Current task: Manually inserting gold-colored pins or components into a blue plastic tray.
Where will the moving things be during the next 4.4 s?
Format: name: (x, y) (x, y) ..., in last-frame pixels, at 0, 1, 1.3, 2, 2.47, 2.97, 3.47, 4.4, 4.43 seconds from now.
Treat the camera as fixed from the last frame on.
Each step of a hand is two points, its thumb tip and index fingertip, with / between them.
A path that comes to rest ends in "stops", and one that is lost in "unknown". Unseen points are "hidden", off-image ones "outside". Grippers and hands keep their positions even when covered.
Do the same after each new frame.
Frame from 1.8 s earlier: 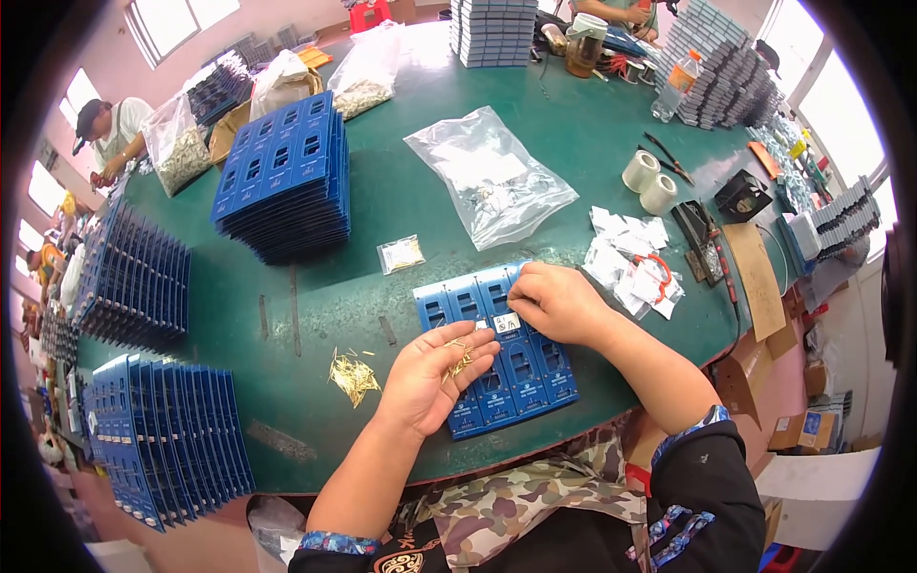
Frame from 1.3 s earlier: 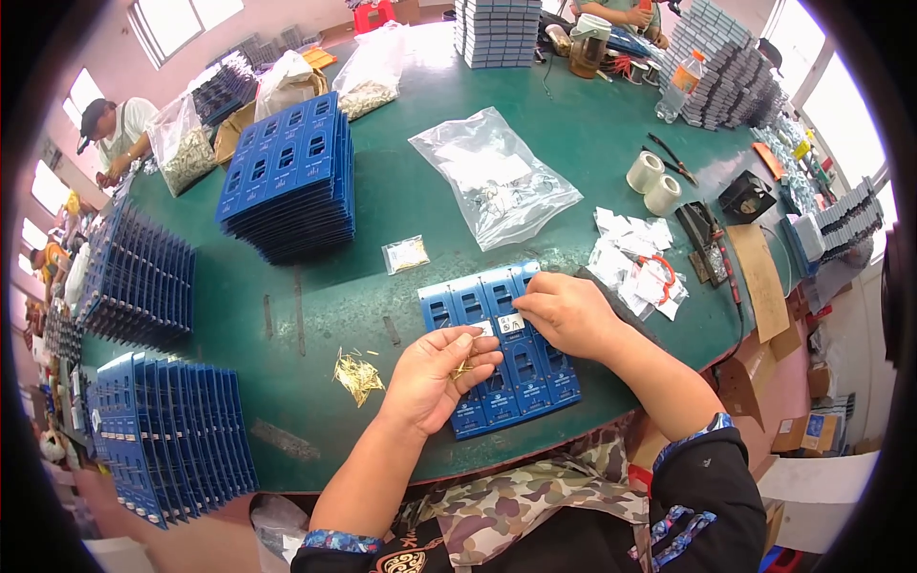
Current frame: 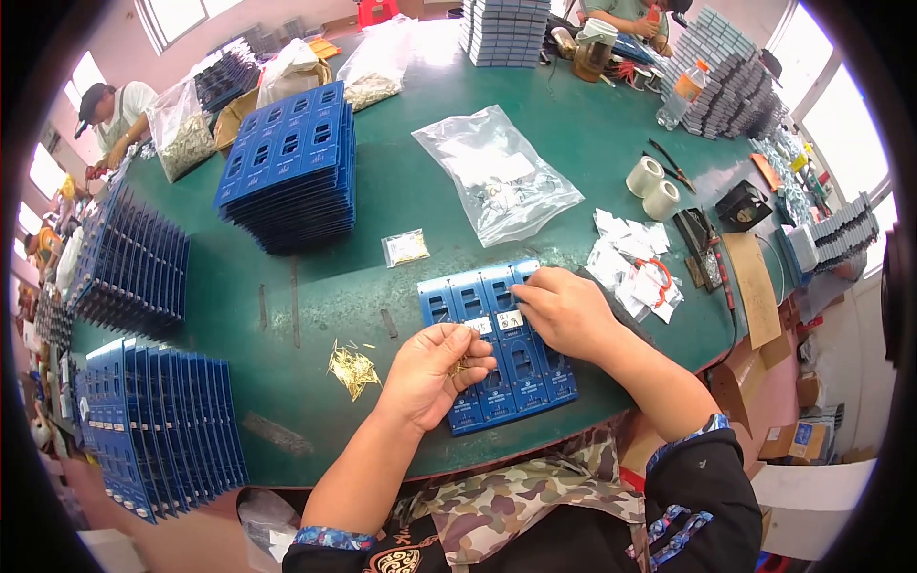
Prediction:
right hand: (531, 307)/(523, 297) (519, 321)/(514, 309) (491, 341)/(489, 332) (518, 288)/(522, 287) (519, 293)/(520, 287) (496, 327)/(494, 319) (522, 282)/(527, 282) (519, 303)/(520, 296) (519, 304)/(519, 297)

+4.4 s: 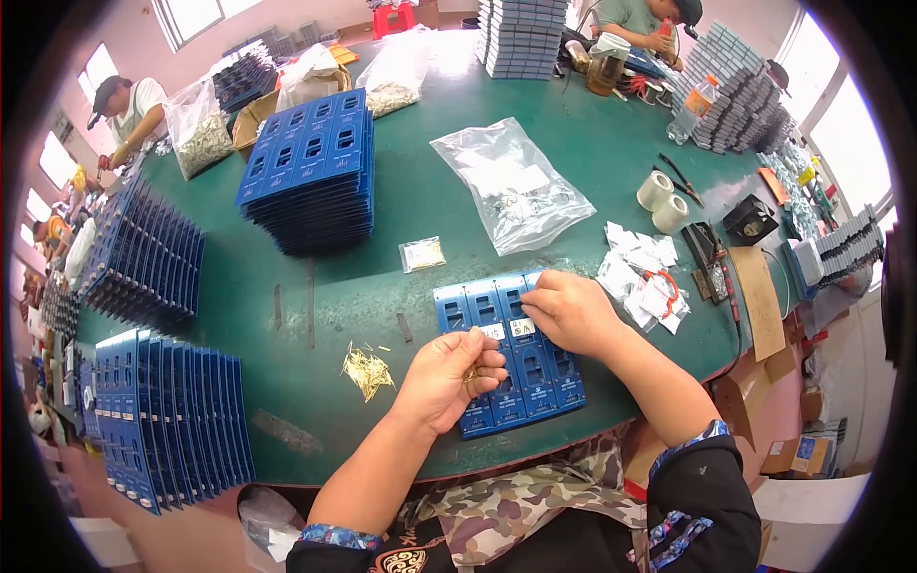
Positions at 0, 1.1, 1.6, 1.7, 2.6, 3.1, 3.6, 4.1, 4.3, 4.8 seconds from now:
left hand: (473, 330)/(491, 344) (483, 339)/(499, 343) (480, 337)/(497, 339) (479, 341)/(495, 337) (490, 349)/(503, 344) stops
right hand: (531, 311)/(532, 305) (530, 287)/(529, 283) (525, 295)/(525, 292) (525, 296)/(524, 292) (508, 342)/(499, 330) (553, 298)/(555, 297) (562, 304)/(566, 301) (560, 304)/(564, 302) (558, 308)/(562, 304) (567, 316)/(561, 305)

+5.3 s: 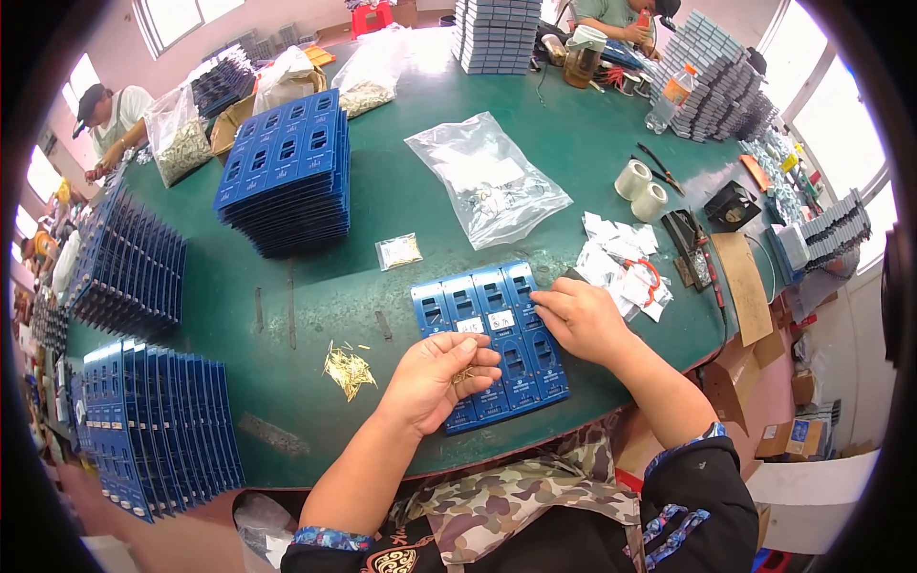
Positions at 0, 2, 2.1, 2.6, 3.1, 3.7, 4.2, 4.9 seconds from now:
left hand: (470, 341)/(484, 340) (473, 345)/(489, 350) (473, 345)/(489, 350) (474, 346)/(490, 350) (471, 346)/(487, 350) (480, 350)/(496, 360) (468, 345)/(481, 339) (467, 343)/(480, 337)
right hand: (544, 312)/(540, 300) (543, 295)/(547, 294) (543, 295)/(547, 294) (541, 298)/(544, 296) (543, 310)/(540, 301) (500, 356)/(499, 347) (537, 281)/(539, 280) (533, 286)/(537, 284)

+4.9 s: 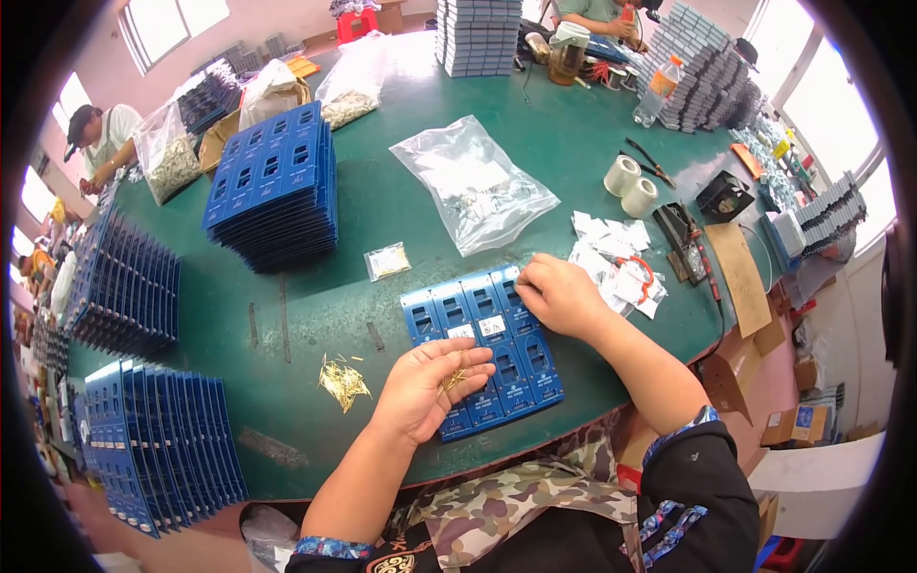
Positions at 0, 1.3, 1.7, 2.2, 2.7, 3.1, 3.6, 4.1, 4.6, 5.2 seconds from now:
left hand: (459, 349)/(473, 343) (457, 349)/(473, 354) (456, 346)/(473, 357) (464, 353)/(478, 369) unknown
right hand: (524, 288)/(528, 285) (483, 348)/(475, 336) (480, 349)/(480, 342) (500, 368)/(484, 353) (523, 283)/(522, 281) (522, 284)/(523, 282) (525, 284)/(527, 282) (526, 287)/(528, 284) (522, 290)/(522, 289) (535, 295)/(525, 279)

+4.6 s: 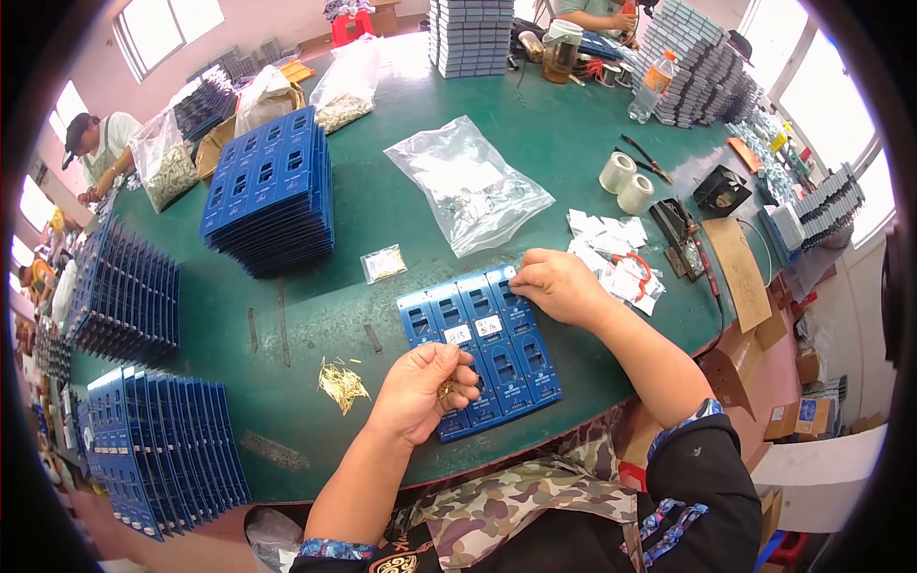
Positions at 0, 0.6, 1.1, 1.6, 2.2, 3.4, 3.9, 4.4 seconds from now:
handful of gold pins: (444, 390) (444, 390) (445, 388) (450, 391) (446, 390) (353, 407) (359, 429) (365, 434)
left hand: (449, 345)/(464, 360) (447, 344)/(464, 358) (445, 338)/(463, 356) (446, 339)/(467, 360) (438, 335)/(464, 359) (329, 364)/(358, 374) (334, 389)/(362, 398) (341, 395)/(367, 403)
right hand: (518, 289)/(519, 288) (532, 293)/(521, 278) (534, 297)/(523, 286) (467, 359)/(468, 348) (521, 280)/(522, 277) (533, 291)/(520, 279) (542, 293)/(525, 281) (539, 278)/(525, 265)

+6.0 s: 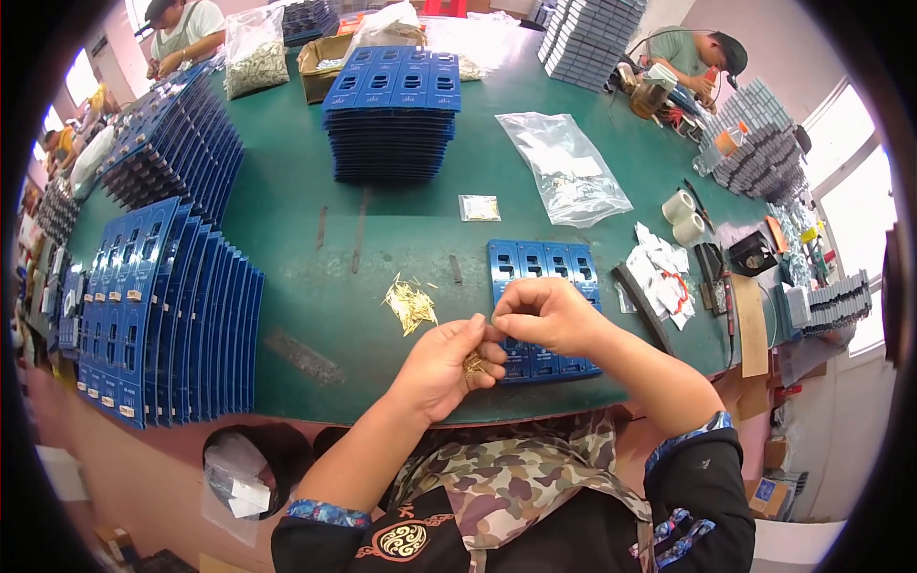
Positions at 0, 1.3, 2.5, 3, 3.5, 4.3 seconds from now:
blue plastic tray with two white labels: (545, 309) (547, 283) stops
handful of gold pins: (473, 365) (470, 372) (467, 362) (466, 360) (470, 372) (489, 391)
left hand: (476, 315)/(498, 336) (479, 332)/(488, 343) (474, 320)/(491, 334) (472, 315)/(490, 336) (480, 323)/(489, 347) (511, 346)/(513, 372)
right hand: (502, 330)/(501, 325) (555, 352)/(553, 333) (524, 310)/(527, 309) (525, 311)/(528, 309) (531, 317)/(527, 311) (521, 358)/(517, 350)

